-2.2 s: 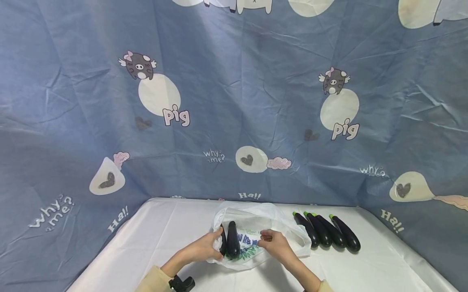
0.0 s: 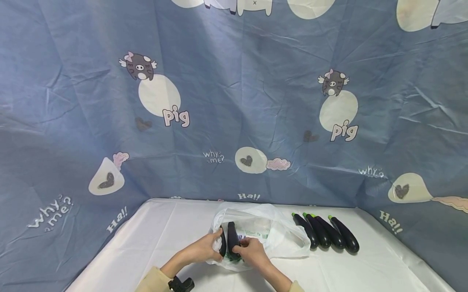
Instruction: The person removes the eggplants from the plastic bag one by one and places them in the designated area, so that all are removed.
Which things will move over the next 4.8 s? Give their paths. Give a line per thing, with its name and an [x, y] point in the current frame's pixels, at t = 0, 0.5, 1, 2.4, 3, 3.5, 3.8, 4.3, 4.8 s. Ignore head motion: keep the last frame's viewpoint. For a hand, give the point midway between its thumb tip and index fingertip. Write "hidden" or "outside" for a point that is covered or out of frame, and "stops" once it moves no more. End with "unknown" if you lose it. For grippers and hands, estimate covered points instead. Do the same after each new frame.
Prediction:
dark purple eggplant with green stem: [233, 241] [235, 240] [240, 243] [258, 244] [277, 231] [294, 221] [305, 219] [323, 216] [340, 216]
right hand: [232, 246] [235, 247] [240, 250] [261, 250] [280, 237] [298, 226] [308, 222] [325, 219] [345, 218]

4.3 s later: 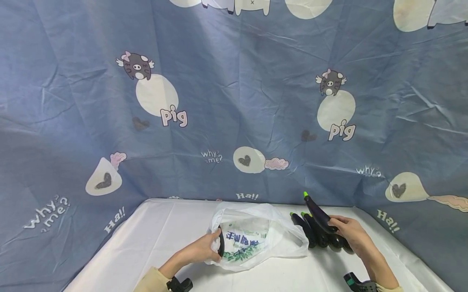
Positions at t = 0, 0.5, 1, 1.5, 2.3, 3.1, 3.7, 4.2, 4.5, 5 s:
dark purple eggplant with green stem: [321, 216] [338, 215] [350, 217] [355, 223] [357, 229] [356, 234] [358, 234] [360, 235] [361, 235] [364, 236]
right hand: [323, 218] [343, 217] [354, 221] [356, 227] [359, 237] [361, 242] [357, 243] [360, 241] stops

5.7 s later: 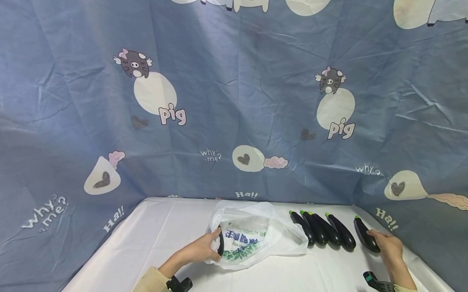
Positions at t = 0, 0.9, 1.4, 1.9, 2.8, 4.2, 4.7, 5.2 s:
right hand: [364, 235] [365, 229] [363, 228] [359, 225] [342, 221] [303, 224] [289, 231] [279, 235]

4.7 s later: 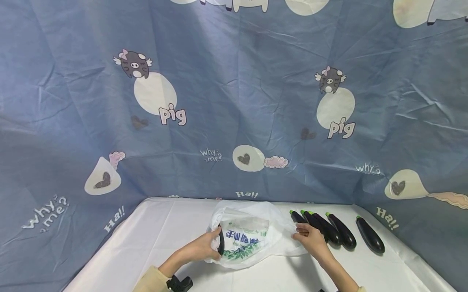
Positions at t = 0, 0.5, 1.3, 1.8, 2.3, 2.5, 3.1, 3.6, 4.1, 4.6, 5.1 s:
right hand: [290, 230] [279, 234] [254, 238] [241, 241] [231, 243] [227, 244] [220, 244] [216, 246] stops

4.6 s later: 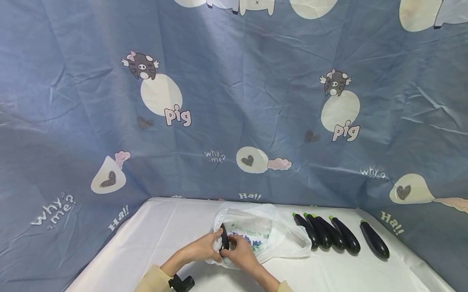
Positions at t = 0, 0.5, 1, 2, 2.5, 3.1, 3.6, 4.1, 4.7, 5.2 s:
dark purple eggplant with green stem: [225, 241] [225, 240] [228, 239] [231, 237] [231, 237] [233, 239] [238, 242] [245, 244] [251, 250] [256, 253]
right hand: [219, 244] [219, 244] [225, 241] [227, 238] [228, 240] [231, 243] [237, 248] [247, 251] [257, 259] [263, 263]

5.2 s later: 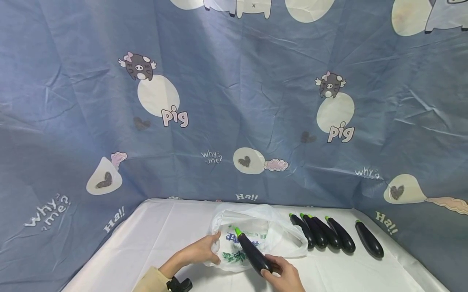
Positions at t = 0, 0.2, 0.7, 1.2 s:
dark purple eggplant with green stem: [253, 253] [257, 255] [273, 255] [295, 245]
right hand: [260, 263] [263, 264] [279, 264] [299, 254]

